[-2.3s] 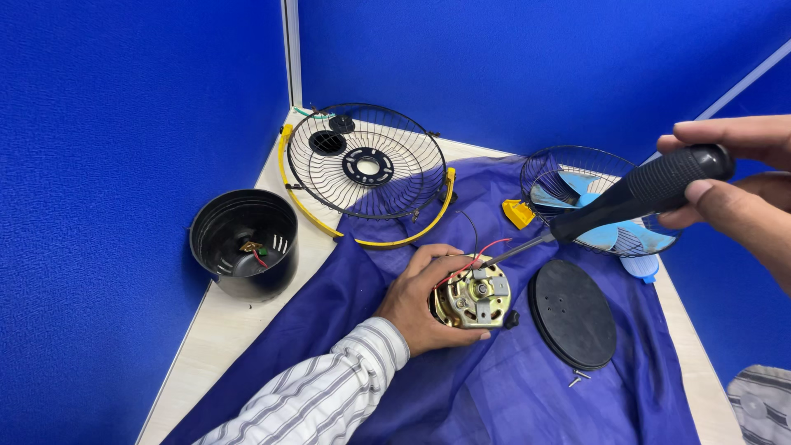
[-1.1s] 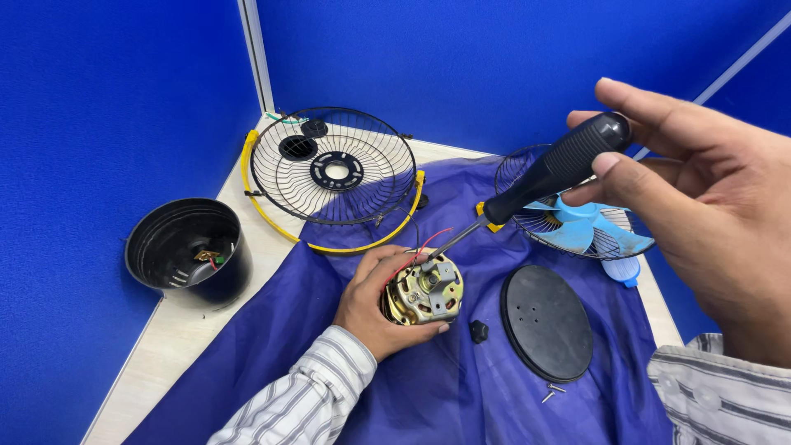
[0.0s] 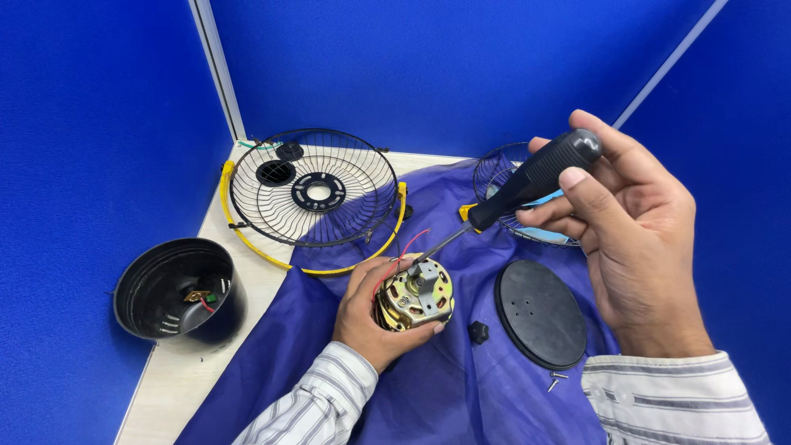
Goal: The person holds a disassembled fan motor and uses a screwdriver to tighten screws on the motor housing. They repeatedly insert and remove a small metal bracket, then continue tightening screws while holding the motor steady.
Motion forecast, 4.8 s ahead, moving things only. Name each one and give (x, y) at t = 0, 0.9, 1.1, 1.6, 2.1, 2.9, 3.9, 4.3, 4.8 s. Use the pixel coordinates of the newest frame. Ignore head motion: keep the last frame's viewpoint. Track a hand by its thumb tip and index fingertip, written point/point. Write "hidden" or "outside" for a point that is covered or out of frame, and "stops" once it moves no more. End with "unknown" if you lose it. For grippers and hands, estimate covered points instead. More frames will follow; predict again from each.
black-handled screwdriver: (513, 192) (570, 190) (531, 222) (496, 291) (496, 305) (488, 303) stops
small metal bracket: (426, 277) (437, 286) (435, 282) (434, 283) (428, 281) (430, 281) (435, 291) stops
small silver screw: (552, 384) (552, 384) (552, 384) hidden hidden (555, 378) (534, 305) hidden hidden
left hand: (439, 328)/(409, 262) (440, 339)/(414, 269) (440, 336)/(407, 265) (444, 336)/(404, 260) (441, 336)/(394, 258) (443, 335)/(397, 259) (444, 344)/(403, 264) stops
right hand: (567, 168)/(573, 113) (658, 164)/(670, 145) (595, 232)/(601, 224) (524, 307)/(536, 302) (518, 339)/(532, 314) (549, 390)/(562, 374) (518, 305)/(513, 297) (427, 299)/(444, 279) (423, 302)/(441, 278)

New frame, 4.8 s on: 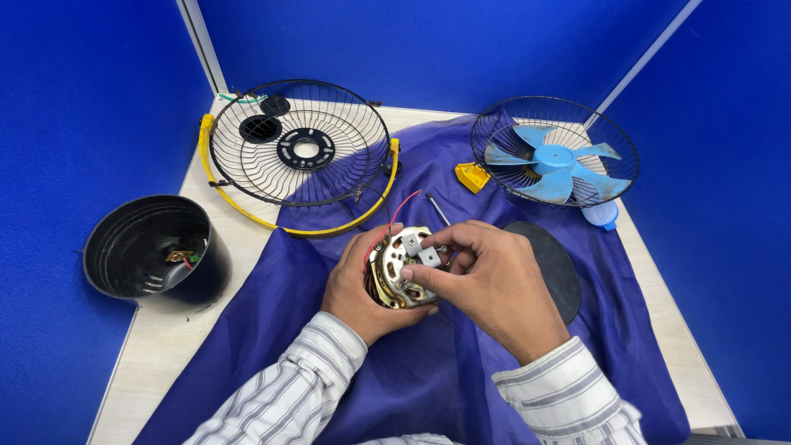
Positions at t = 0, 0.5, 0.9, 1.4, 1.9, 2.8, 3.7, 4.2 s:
small metal bracket: (428, 256) (433, 259) (429, 255) (429, 256) (434, 254) (427, 259) (429, 268) (431, 274)
right hand: (411, 272)/(431, 246) (424, 246)/(416, 231) (420, 246)/(415, 238) (420, 248)/(410, 236) (414, 252)/(410, 233) (421, 243)/(417, 228) (397, 223)/(406, 215) (407, 238)/(410, 226)

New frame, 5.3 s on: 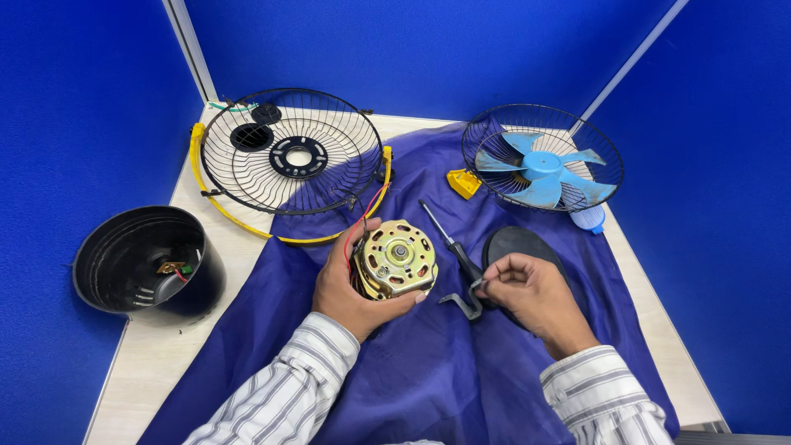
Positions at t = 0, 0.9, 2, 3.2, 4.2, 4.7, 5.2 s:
small metal bracket: (462, 303) hidden (466, 286) (466, 286) (461, 284) (475, 244) (392, 245)
right hand: (483, 282)/(483, 278) (443, 266)/(439, 261) (493, 254)/(497, 241) (526, 337)/(556, 345) (486, 286)/(467, 270) (481, 252)/(480, 250) (415, 246)/(414, 239)

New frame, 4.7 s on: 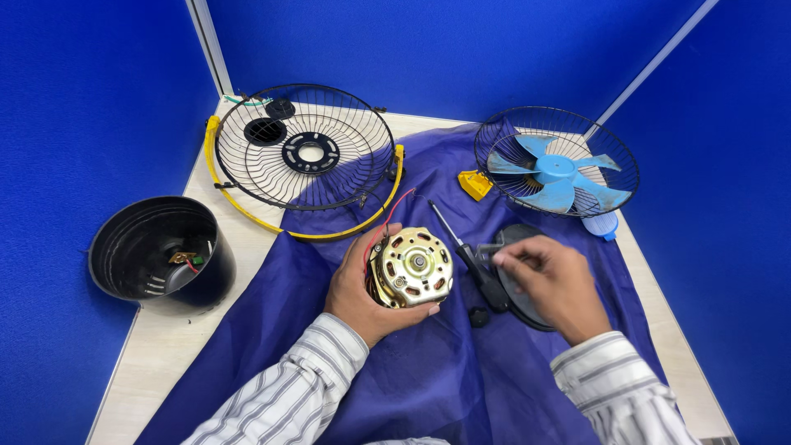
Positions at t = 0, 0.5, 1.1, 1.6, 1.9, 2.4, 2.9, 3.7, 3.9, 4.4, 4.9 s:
brass-colored fan motor: (412, 268) (411, 275) (394, 274) (403, 267) (405, 270) (404, 270) (405, 268) (388, 258) (382, 254) (352, 226) (335, 230)
small metal bracket: (491, 251) (408, 249) (400, 246) (440, 244) (426, 252) (423, 253) (421, 249) (385, 245) (369, 239) (339, 202) (316, 209)
left hand: (434, 309)/(390, 229) (433, 315)/(395, 231) (434, 309)/(386, 227) (431, 307)/(384, 226) (431, 314)/(390, 229) (430, 308)/(392, 228) (430, 306)/(396, 230) (413, 285)/(369, 226) (405, 278)/(358, 225) (372, 236)/(329, 194) (354, 242)/(307, 198)
right hand: (497, 259)/(495, 257) (432, 251)/(431, 244) (389, 259)/(397, 236) (451, 255)/(436, 228) (437, 268)/(422, 241) (433, 268)/(419, 242) (431, 265)/(416, 239) (502, 278)/(503, 250) (520, 319)/(531, 282) (512, 355)/(532, 305) (536, 366)/(553, 313)

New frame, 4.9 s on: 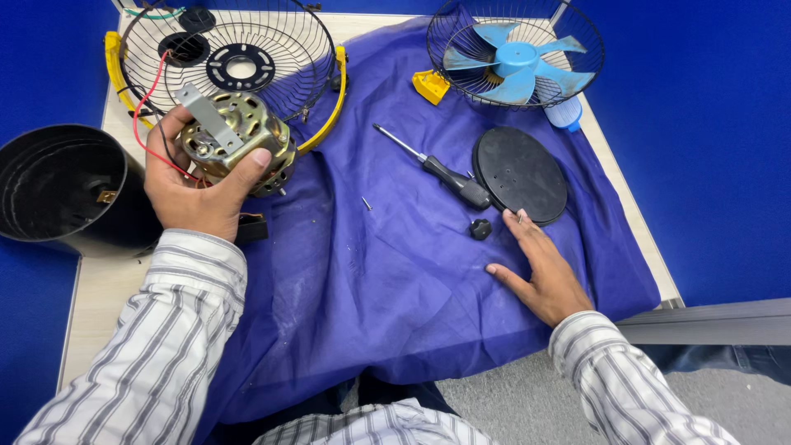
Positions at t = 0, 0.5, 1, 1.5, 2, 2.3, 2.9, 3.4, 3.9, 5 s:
brass-colored fan motor: (239, 142) (290, 158) (293, 176) (299, 179) stops
small metal bracket: (208, 117) (288, 138) (295, 162) (305, 160) (304, 157) (312, 161) (308, 158) (304, 160) (299, 157) (312, 155)
small silver screw: (366, 203) (352, 165) (334, 115) (293, 126) (284, 123) (284, 130) (279, 129) (283, 137) (279, 129) (292, 140)
left hand: (262, 153)/(196, 106) (324, 194)/(272, 121) (325, 212)/(281, 142) (332, 215)/(284, 137) (330, 213)/(280, 135) (332, 216)/(285, 140) (331, 214)/(277, 135) (332, 215)/(282, 135) (330, 214)/(277, 132) (334, 210)/(280, 140)
right hand: (490, 266)/(506, 212) (409, 202)/(408, 186) (344, 124)/(342, 109) (306, 127)/(297, 119) (295, 124)/(294, 117) (297, 129)/(288, 119) (306, 138)/(289, 125) (293, 141)/(301, 124) (298, 134)/(292, 119) (460, 192)/(475, 169)

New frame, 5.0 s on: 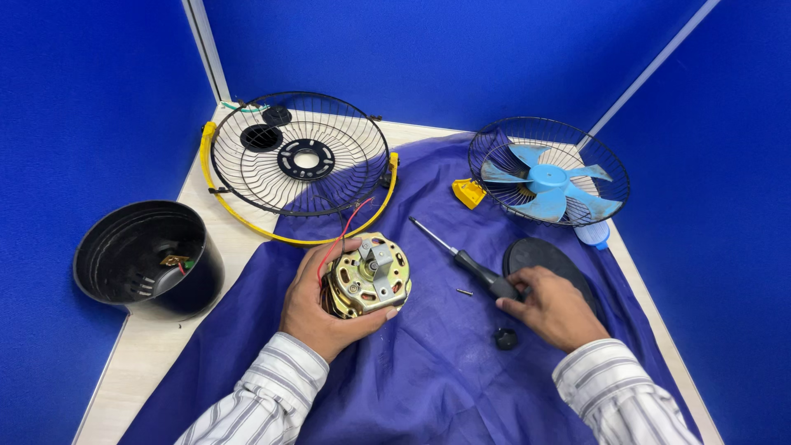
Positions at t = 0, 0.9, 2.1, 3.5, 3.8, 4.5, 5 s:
black-handled screwdriver: (472, 266) (470, 151) (470, 154) (429, 239) (433, 245) (570, 195) (512, 271)
right hand: (499, 302)/(514, 280) (523, 98)/(520, 57) (526, 97)/(518, 58) (464, 281)/(461, 191) (476, 286)/(471, 196) (685, 182)/(673, 163) (562, 289)/(565, 282)

